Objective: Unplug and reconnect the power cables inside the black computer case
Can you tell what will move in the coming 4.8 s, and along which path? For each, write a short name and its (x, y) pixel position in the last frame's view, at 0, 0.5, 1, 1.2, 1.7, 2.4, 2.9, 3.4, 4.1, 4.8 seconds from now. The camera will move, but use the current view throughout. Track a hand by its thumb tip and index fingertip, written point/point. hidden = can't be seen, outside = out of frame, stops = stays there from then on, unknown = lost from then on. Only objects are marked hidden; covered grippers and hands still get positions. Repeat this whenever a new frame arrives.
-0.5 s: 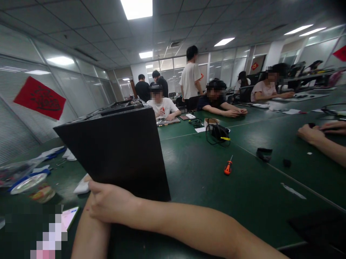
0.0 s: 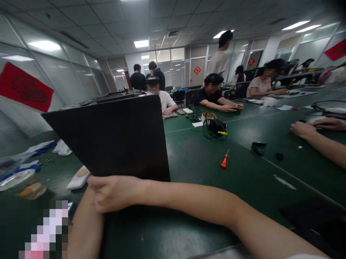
black computer case: (116, 140) (155, 132) (160, 126) (158, 125) (158, 125) (158, 122) (156, 126) stops
multicolored power cable bundle with black connector: hidden hidden (173, 137) (173, 137) (173, 137) (173, 137) (170, 138) (169, 137) (177, 117) (174, 131)
right hand: (96, 198)/(102, 196) (148, 185)/(153, 175) (185, 156)/(184, 150) (191, 148)/(189, 145) (183, 153)/(179, 144) (183, 144)/(188, 142) (182, 146)/(189, 145) (184, 147)/(188, 146) (172, 121)/(181, 130) (165, 124)/(175, 139)

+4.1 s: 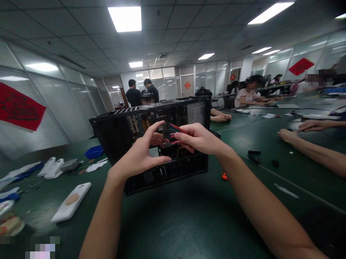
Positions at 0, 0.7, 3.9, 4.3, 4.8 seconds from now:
multicolored power cable bundle with black connector: (177, 134) (176, 148) (177, 148) (177, 151) (176, 156)
left hand: (169, 159)/(165, 124) (171, 159)/(171, 131) (147, 153)/(145, 139) (171, 154)/(170, 143) (168, 156)/(160, 156)
right hand: (173, 137)/(181, 145) (166, 142)/(177, 155) (171, 134)/(166, 129) (169, 139)/(162, 132) (169, 143)/(158, 137)

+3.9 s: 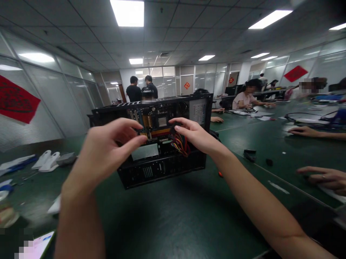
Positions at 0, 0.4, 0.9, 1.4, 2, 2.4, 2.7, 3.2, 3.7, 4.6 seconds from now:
multicolored power cable bundle with black connector: (180, 142) (179, 144) (177, 149) (175, 145) (174, 146) (174, 146) (174, 146) (172, 146) (171, 145) (169, 145)
left hand: (151, 145)/(149, 131) (173, 148)/(172, 137) (170, 150)/(161, 150) (169, 151)/(161, 154) (168, 153)/(160, 155) (168, 153)/(160, 156) (168, 153)/(161, 155) (168, 155)/(165, 144) (174, 156)/(173, 138) (167, 152)/(164, 137)
right hand: (174, 128)/(168, 124) (171, 133)/(165, 126) (172, 137)/(161, 131) (174, 150)/(160, 129) (173, 152)/(158, 134) (173, 153)/(157, 135) (172, 153)/(156, 136) (172, 154)/(159, 126) (172, 152)/(159, 125) (167, 148)/(161, 130)

